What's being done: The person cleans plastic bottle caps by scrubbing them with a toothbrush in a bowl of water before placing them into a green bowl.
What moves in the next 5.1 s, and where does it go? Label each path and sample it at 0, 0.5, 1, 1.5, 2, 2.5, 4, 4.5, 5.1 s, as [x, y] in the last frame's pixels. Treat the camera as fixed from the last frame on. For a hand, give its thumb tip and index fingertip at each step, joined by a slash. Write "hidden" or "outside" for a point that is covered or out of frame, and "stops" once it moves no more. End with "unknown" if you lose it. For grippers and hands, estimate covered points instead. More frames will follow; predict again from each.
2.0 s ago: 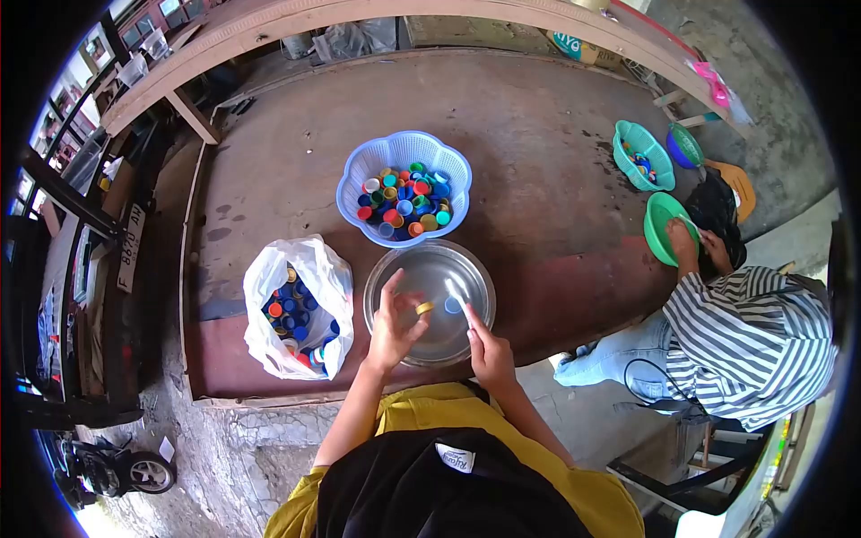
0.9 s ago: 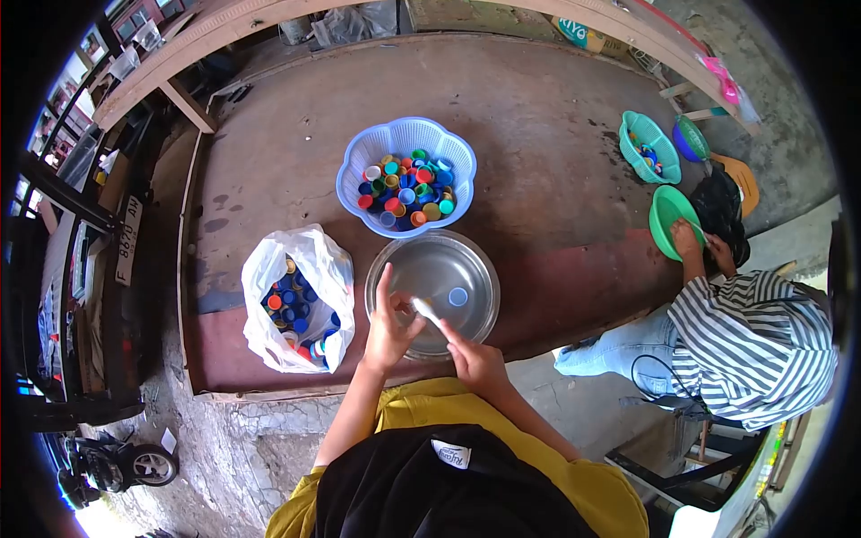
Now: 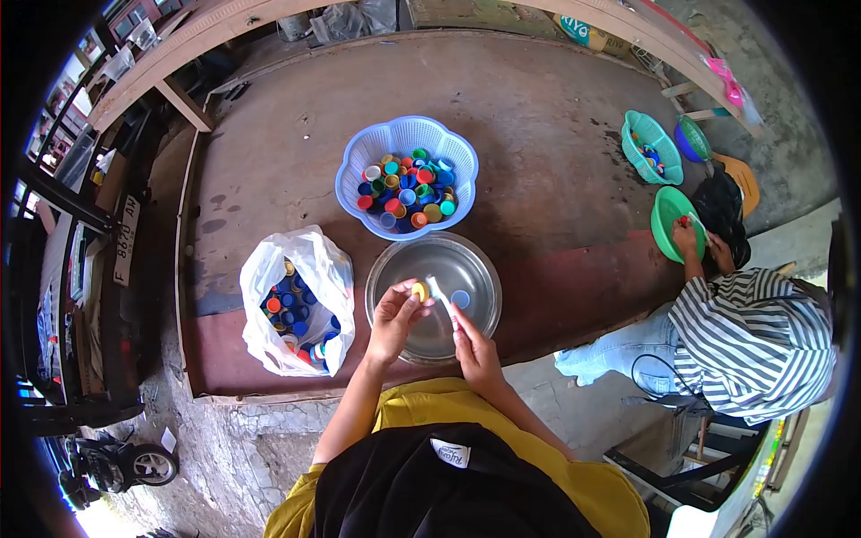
white and pink toothbrush: [447, 305] [440, 310] [451, 302] [459, 307] [449, 313] [450, 307] [455, 301] [454, 305] [468, 311]
gold bottle cap: [418, 291] [424, 296] [423, 298] [429, 301] [423, 300] [421, 302] [420, 306] [420, 308] [407, 246]
left hand: [414, 296]/[418, 282] [413, 301]/[423, 290] [412, 303]/[425, 295] [422, 306]/[434, 296] [417, 304]/[429, 295] [402, 293]/[429, 303] [401, 296]/[428, 309] [404, 299]/[431, 309] [403, 202]/[394, 187]
right hand: [458, 334]/[454, 304] [448, 338]/[445, 311] [454, 330]/[455, 300] [466, 335]/[464, 307] [457, 341]/[459, 311] [457, 340]/[452, 311] [459, 334]/[458, 306] [450, 341]/[451, 314] [471, 342]/[474, 315]

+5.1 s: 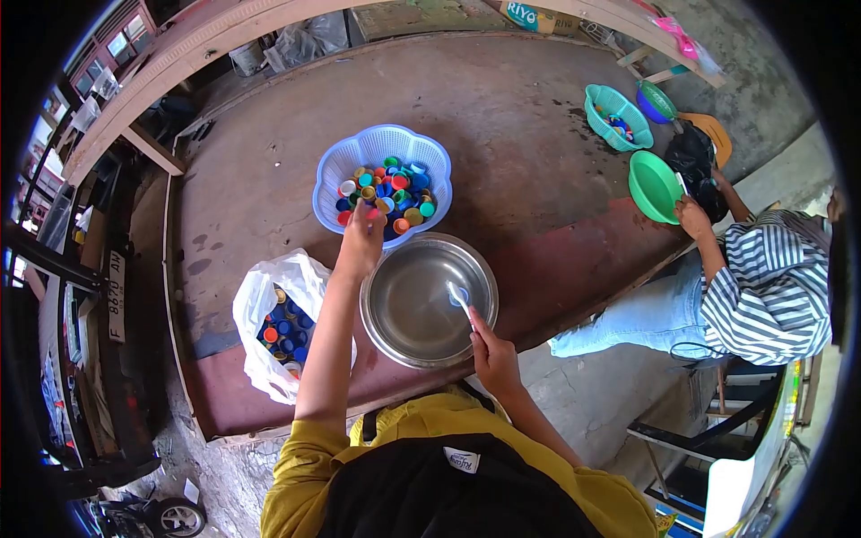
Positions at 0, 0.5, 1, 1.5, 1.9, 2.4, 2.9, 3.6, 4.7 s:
white and pink toothbrush: [465, 308] [495, 306] [482, 308] [473, 304] [478, 309] [498, 297] [472, 323] [488, 301] [473, 293]
gold bottle cap: [394, 255] [375, 204] stops
light blue bottle cap: [459, 296] [459, 296] [439, 296] [425, 304] [426, 310] [440, 305] [450, 326] [463, 309] [466, 295]
left hand: [382, 210]/[371, 197] [459, 305]/[464, 284] [443, 311]/[441, 288] [429, 315]/[433, 287] [443, 315]/[424, 268] [453, 312]/[440, 267] [459, 321]/[390, 272] [454, 325]/[377, 285] [458, 319]/[381, 281]
right hand: [474, 338]/[473, 311] [499, 335]/[502, 310] [488, 337]/[487, 310] [481, 334]/[479, 306] [484, 338]/[484, 310] [504, 324]/[502, 295] [494, 336]/[481, 312] [499, 326]/[488, 300] [494, 316]/[477, 289]

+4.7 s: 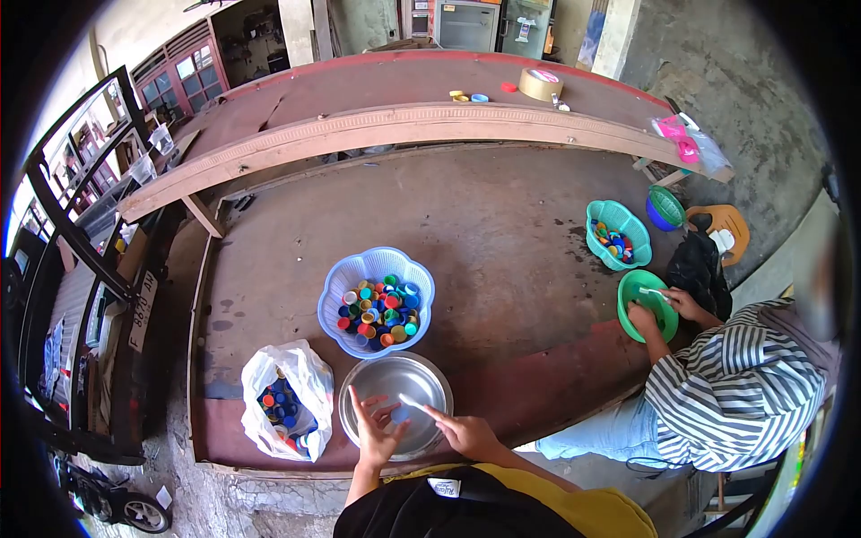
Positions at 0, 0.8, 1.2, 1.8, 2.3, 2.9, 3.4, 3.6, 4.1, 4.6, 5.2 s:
white and pink toothbrush: [422, 409] [419, 400] [416, 401] [418, 405] [399, 425] [411, 414] [410, 426] [407, 426] [429, 415] [418, 410] [415, 411]
light blue bottle cap: [400, 414] [397, 406] [399, 408] [400, 415] [386, 415] [392, 412] [394, 412] [396, 411] [396, 415] [398, 397] [393, 405]
left hand: [408, 426]/[351, 387] [392, 413]/[366, 391] [393, 414]/[371, 390] [386, 414]/[394, 400] [374, 413]/[380, 403] [377, 408]/[390, 404] [378, 405]/[393, 403] [381, 408]/[394, 402] [382, 414]/[393, 407] [395, 407]/[399, 394] [402, 413]/[390, 403]
right hand: [439, 429]/[425, 407] [436, 423]/[423, 400] [436, 423]/[424, 399] [434, 428]/[425, 405] [422, 443]/[411, 421] [426, 435]/[419, 414] [423, 443]/[416, 422] [428, 442]/[422, 421] [435, 437]/[430, 414] [428, 427]/[420, 405] [435, 429]/[422, 410]

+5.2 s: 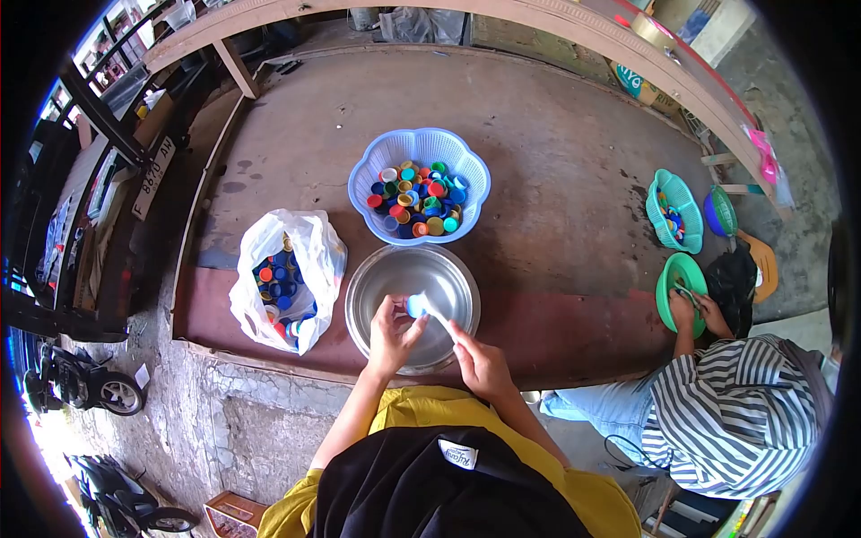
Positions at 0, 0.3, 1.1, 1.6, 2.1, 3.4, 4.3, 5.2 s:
white and pink toothbrush: [441, 319] [431, 329] [433, 330] [444, 313] [436, 317] [449, 304] [440, 308] [460, 301]
left hand: [424, 317]/[412, 302] [423, 322]/[410, 304] [419, 326]/[407, 310] [418, 315]/[423, 300] [415, 317]/[422, 309] [414, 315]/[421, 302] [406, 304]/[418, 289] [417, 299]/[425, 290]
right hand: [457, 346]/[451, 319] [451, 356]/[441, 331] [449, 360]/[441, 330] [457, 345]/[455, 317] [450, 348]/[446, 318] [463, 337]/[455, 307] [455, 338]/[455, 306] [467, 333]/[468, 302]

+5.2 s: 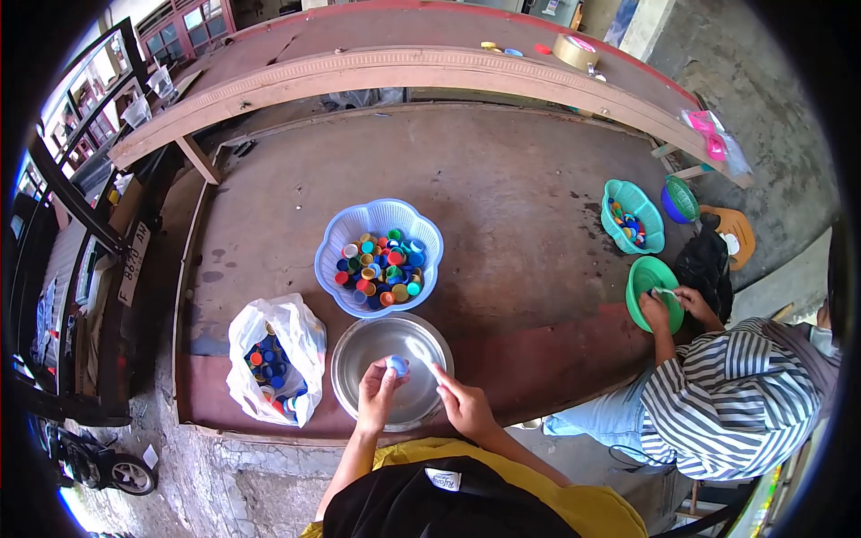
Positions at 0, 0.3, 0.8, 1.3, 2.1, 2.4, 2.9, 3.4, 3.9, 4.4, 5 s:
white and pink toothbrush: [428, 364] [421, 363] [410, 370] [436, 341] [436, 358] [422, 365] [411, 375] [433, 381] [431, 384] [430, 370] [429, 362]
light blue bottle cap: [398, 364] [389, 363] [386, 362] [399, 364] [379, 301] stops
dark blue bottle cap: hidden hidden hidden hidden hidden hidden hidden [284, 368] [387, 381] [392, 381] [400, 374]
left hand: [390, 369]/[396, 359] [381, 366]/[390, 357] [366, 355]/[393, 367] [378, 352]/[408, 368] [371, 314]/[367, 302] [283, 375]/[282, 374] [292, 368]/[289, 363] [291, 379]/[278, 365] [390, 392]/[389, 373] [394, 393]/[394, 374] [404, 386]/[400, 366]
right hand: [439, 391]/[434, 365] [433, 391]/[428, 363] [430, 396]/[415, 372] [447, 368]/[441, 342] [447, 381]/[440, 358] [440, 389]/[429, 366] [430, 398]/[419, 374] [448, 405]/[441, 380] [447, 406]/[439, 383] [448, 397]/[439, 373] [447, 387]/[438, 360]

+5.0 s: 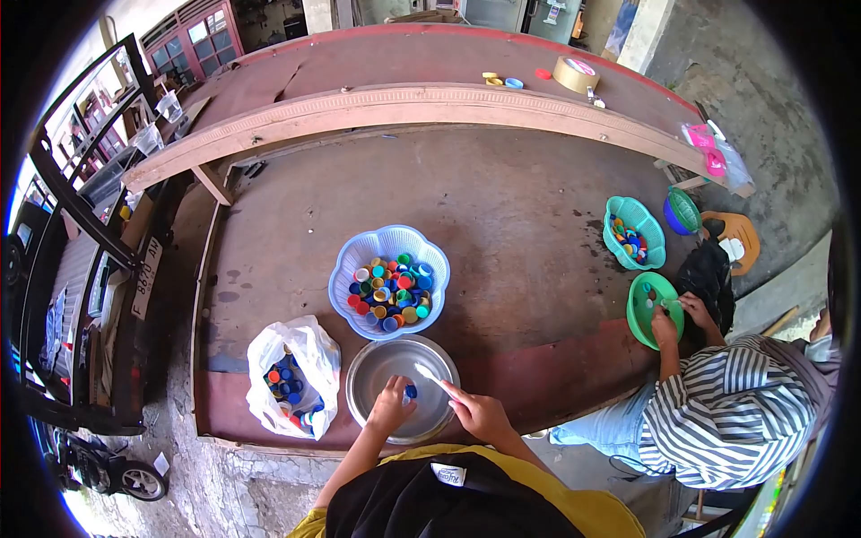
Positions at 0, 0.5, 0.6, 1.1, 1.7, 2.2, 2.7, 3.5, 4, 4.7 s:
white and pink toothbrush: [437, 382] [436, 385] [435, 384] [436, 382] [433, 388] [437, 387] [437, 395] [438, 406] [439, 397] [416, 416]
dark blue bottle cap: [410, 391] [409, 396] [408, 395] [410, 396] [403, 399] [409, 383] [412, 403] [406, 405] [406, 405] [401, 410]
left hand: [414, 403]/[410, 384] [416, 406]/[409, 382] [413, 405]/[409, 387] [415, 407]/[411, 390] [406, 406]/[403, 379] [414, 394]/[374, 349] [415, 413]/[380, 372] [411, 414]/[375, 378] [412, 412]/[375, 371] [403, 419]/[399, 394]
right hand: [453, 404]/[445, 380] [454, 407]/[444, 385] [453, 406]/[443, 383] [453, 403]/[443, 380] [449, 407]/[441, 383] [453, 407]/[445, 384] [453, 419]/[445, 398] [448, 431]/[442, 410] [448, 420]/[445, 397] [439, 435]/[426, 418]

